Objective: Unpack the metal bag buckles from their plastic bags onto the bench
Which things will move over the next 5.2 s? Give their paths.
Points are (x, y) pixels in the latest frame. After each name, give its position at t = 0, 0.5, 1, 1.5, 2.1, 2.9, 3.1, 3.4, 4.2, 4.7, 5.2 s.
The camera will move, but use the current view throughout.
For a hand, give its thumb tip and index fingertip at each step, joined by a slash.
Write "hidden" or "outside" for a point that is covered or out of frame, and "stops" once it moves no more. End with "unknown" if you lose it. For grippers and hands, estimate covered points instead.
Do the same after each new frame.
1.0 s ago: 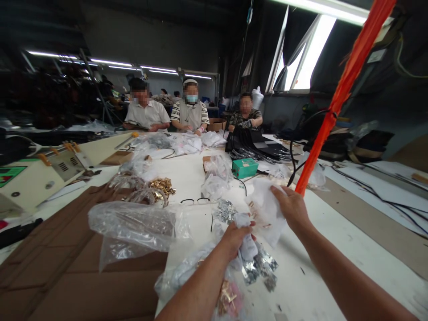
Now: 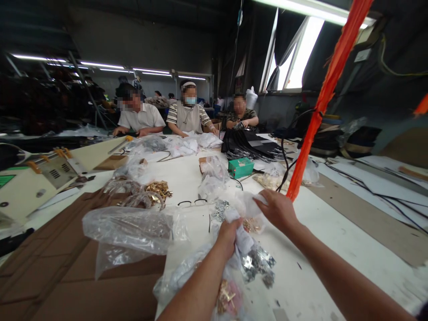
white tissue wrapper: (251, 209) (241, 209) (262, 203) (264, 199) (265, 255) (276, 239) (280, 234) (281, 231) (282, 216) (277, 203) (285, 194)
large white tissue wrapper: (241, 234) (241, 233) (240, 234) (241, 233) (244, 235) (248, 219) (251, 214) (251, 207) (251, 208) (250, 202) (257, 194)
left hand: (244, 219)/(242, 218) (243, 220)/(241, 218) (243, 220)/(240, 220) (241, 216)/(239, 219) (237, 212)/(242, 218) (246, 214)/(244, 209) (250, 205)/(251, 203) (250, 202)/(248, 201) (246, 206)/(242, 203) (243, 206)/(248, 208) (242, 208)/(238, 208)
right hand: (257, 198)/(262, 199) (242, 213)/(240, 211) (261, 193)/(261, 197) (270, 190)/(269, 188) (242, 222)/(242, 223) (256, 206)/(251, 205) (259, 202)/(254, 202) (262, 199)/(258, 198) (273, 185)/(270, 185) (273, 171)/(270, 171) (284, 163)/(282, 162)

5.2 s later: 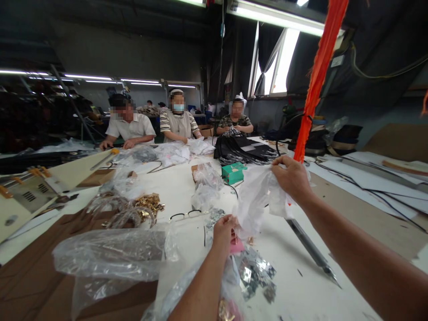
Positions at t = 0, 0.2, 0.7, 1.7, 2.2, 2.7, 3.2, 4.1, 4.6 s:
white tissue wrapper: (279, 201) (280, 200) (295, 199) hidden hidden hidden hidden hidden hidden
large white tissue wrapper: (251, 202) (246, 198) (251, 176) outside outside outside outside (183, 317) (182, 318)
small white tissue wrapper: hidden hidden hidden hidden hidden (217, 261) (227, 260) (255, 210) (261, 203)
left hand: (238, 217)/(234, 218) (238, 220)/(235, 220) (246, 197)/(241, 193) outside outside outside outside outside outside
right hand: (275, 169)/(273, 168) (276, 167)/(274, 166) (300, 166)/(295, 164) outside (223, 274)/(225, 258) (227, 265)/(227, 260) (228, 260)/(230, 257) (256, 201)/(258, 205) (260, 189)/(262, 193)

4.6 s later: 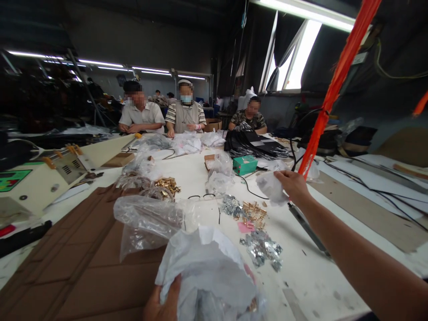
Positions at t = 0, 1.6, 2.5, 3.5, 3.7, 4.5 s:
large white tissue wrapper: (204, 269) (204, 272) hidden (171, 267) (176, 266) (193, 278)
small white tissue wrapper: (272, 187) (250, 168) (258, 215) hidden hidden hidden
right hand: (273, 174)/(274, 179) (257, 166)/(256, 171) (264, 209)/(265, 211) (194, 291)/(196, 287) (182, 320)/(181, 303) (249, 213)/(247, 216)

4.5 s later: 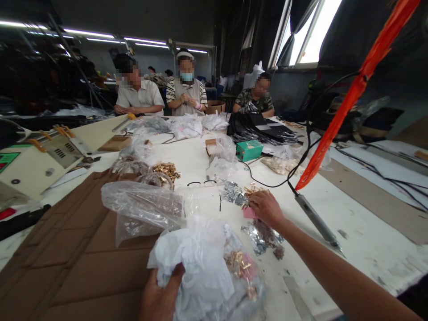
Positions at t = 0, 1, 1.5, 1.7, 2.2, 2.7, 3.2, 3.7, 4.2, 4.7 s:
large white tissue wrapper: (191, 266) (176, 299) (229, 300) (269, 291) (239, 191) (216, 188) (199, 192) (264, 162) (283, 174) (299, 186)
empty clear plastic bag: (142, 209) (142, 209) (142, 209) (142, 209) (142, 209) (154, 208) (173, 196) (239, 142) (267, 136) (268, 148)
left hand: (181, 262)/(177, 260) (162, 300)/(167, 270) outside outside (203, 223)/(186, 203) (135, 218)/(106, 205) (161, 197)/(156, 196) (241, 129)/(239, 125) (280, 116)/(272, 116) (287, 121)/(273, 122)

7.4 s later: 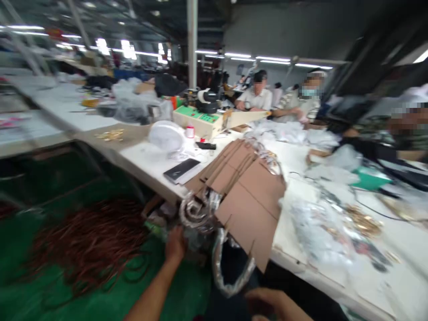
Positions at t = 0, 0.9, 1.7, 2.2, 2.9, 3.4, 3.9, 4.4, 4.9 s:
plastic bag of wrapped buckles: (321, 236) (326, 226) (336, 228) (331, 222) (324, 223) (326, 224) (325, 228) (323, 237) (328, 241)
handful of gold buckles: hidden (342, 225) (337, 213) (334, 213) (333, 214) (334, 215) (321, 221) (324, 226) (324, 232)
right hand: outside/(241, 301) (358, 242)/(351, 230) (366, 210)/(356, 200) (341, 255)/(328, 248) (354, 255)/(340, 246) (341, 254)/(330, 248) (323, 222)/(319, 208) (320, 222)/(317, 220) (321, 229)/(315, 224)

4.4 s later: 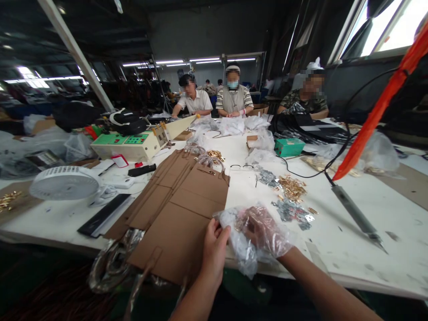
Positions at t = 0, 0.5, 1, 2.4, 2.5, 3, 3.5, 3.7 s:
plastic bag of wrapped buckles: (251, 235) (256, 237) (248, 226) (257, 224) (258, 223) (254, 219) (251, 218) (250, 220)
handful of gold buckles: (251, 223) (253, 228) hidden (327, 200) (315, 196) (318, 203) stops
left hand: (230, 225)/(224, 216) (242, 218)/(235, 213) (239, 201)/(237, 201) (239, 201)/(232, 194) (244, 205)/(239, 194) (261, 241)/(266, 233) (258, 233)/(261, 234) (257, 234)/(260, 235)

